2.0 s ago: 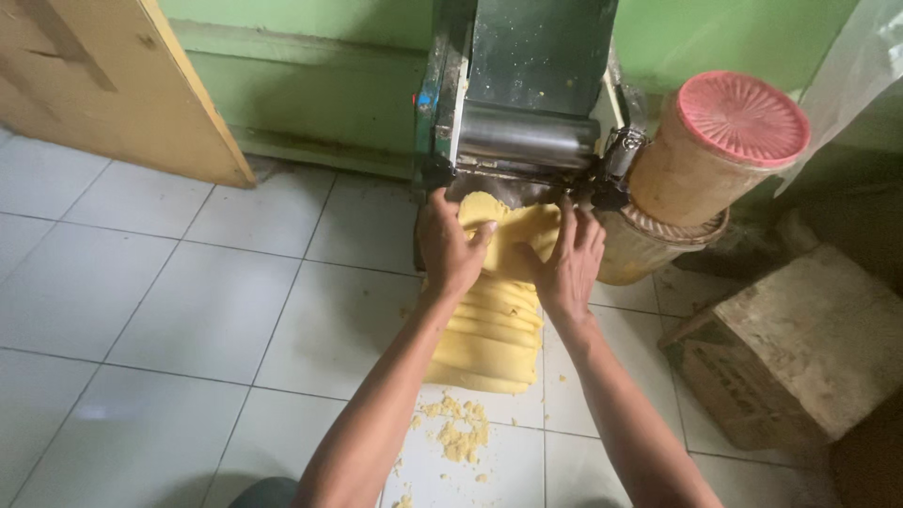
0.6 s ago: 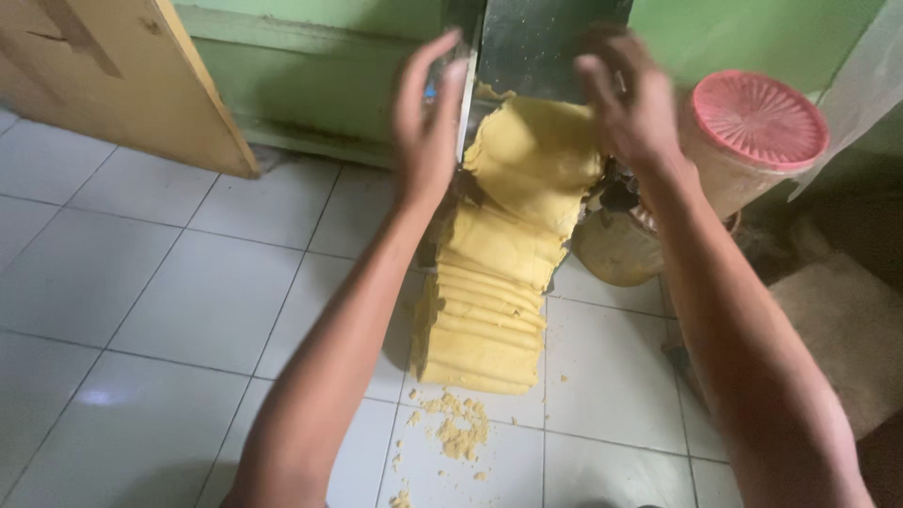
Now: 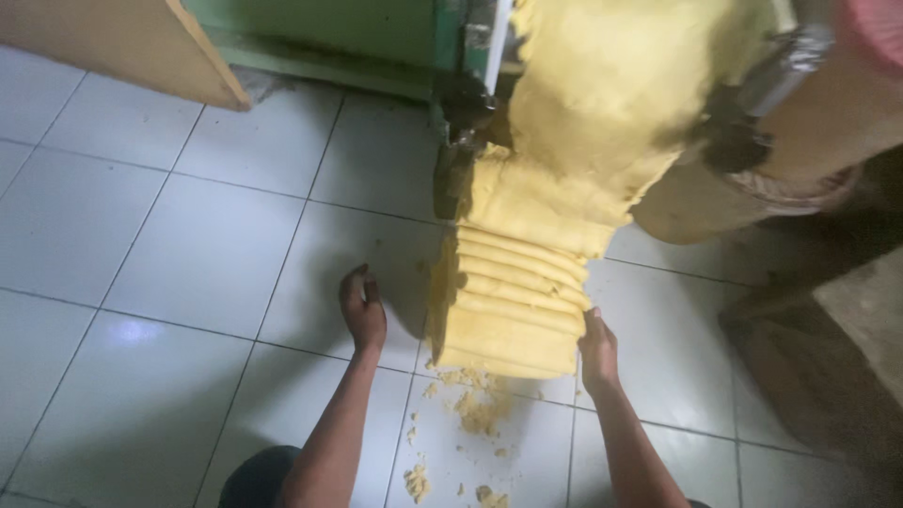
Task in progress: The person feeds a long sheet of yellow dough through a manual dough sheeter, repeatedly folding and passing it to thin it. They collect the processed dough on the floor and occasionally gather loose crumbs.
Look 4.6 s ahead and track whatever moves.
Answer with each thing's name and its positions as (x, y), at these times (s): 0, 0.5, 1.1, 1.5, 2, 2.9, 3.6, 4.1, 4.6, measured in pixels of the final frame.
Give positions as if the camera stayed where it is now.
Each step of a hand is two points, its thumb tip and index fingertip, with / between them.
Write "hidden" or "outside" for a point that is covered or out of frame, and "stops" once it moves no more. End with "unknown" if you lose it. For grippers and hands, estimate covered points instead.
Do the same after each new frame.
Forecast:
long yellow dough sheet: (543, 212) (543, 212) (543, 212) (543, 212) (529, 222) (536, 269) (547, 297) (558, 300) (598, 289)
left hand: (369, 268)/(364, 253) (377, 234)/(378, 220) (390, 210)/(389, 209) (397, 211)/(399, 199) (464, 255)/(464, 237) (447, 342)/(467, 337) (465, 272)/(511, 290) (471, 293)/(508, 313) unknown
right hand: (596, 303)/(575, 305) (577, 276)/(556, 271) (596, 281)/(577, 276) (593, 281)/(575, 275) (582, 269)/(564, 262) (536, 330)/(512, 323) (574, 348)/(559, 329) (596, 374)/(600, 356) (589, 356)/(595, 341)

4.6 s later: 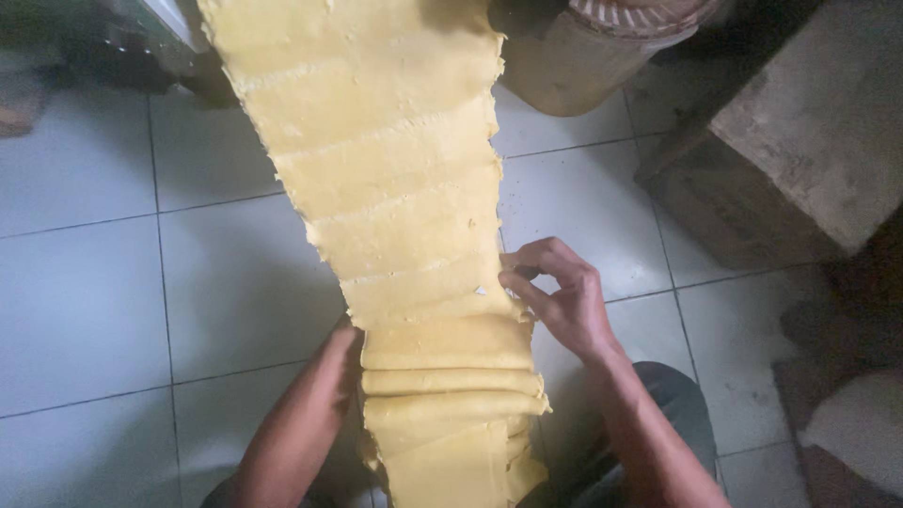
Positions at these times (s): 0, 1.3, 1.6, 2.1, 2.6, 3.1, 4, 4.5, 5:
long yellow dough sheet: (416, 254) (396, 229) (391, 214) (385, 193) (380, 176) (413, 181) (419, 222) (422, 246) (438, 272)
right hand: (505, 280)/(506, 262) (488, 229)/(483, 215) (725, 305)/(755, 287) (500, 265)/(525, 220) (461, 229)/(455, 201) (515, 344)/(497, 321) (480, 365)/(468, 337) (494, 372)/(479, 349) (494, 485)/(514, 400)

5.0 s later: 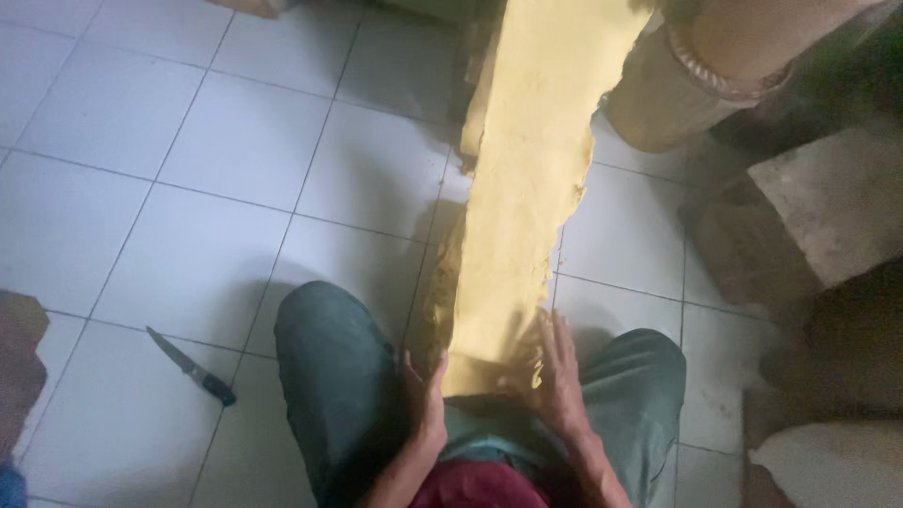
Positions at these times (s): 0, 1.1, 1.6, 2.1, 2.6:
long yellow dough sheet: (519, 212) (510, 246) (532, 194) (522, 180) (518, 172)
left hand: (442, 351)/(408, 343) (488, 413)/(447, 370) (493, 371)/(458, 337) (483, 318)/(490, 296) (477, 299)/(488, 278)
right hand: (503, 378)/(543, 315) (526, 383)/(528, 360) (544, 337)/(549, 304) (596, 260)/(589, 228) (543, 188)/(552, 174)

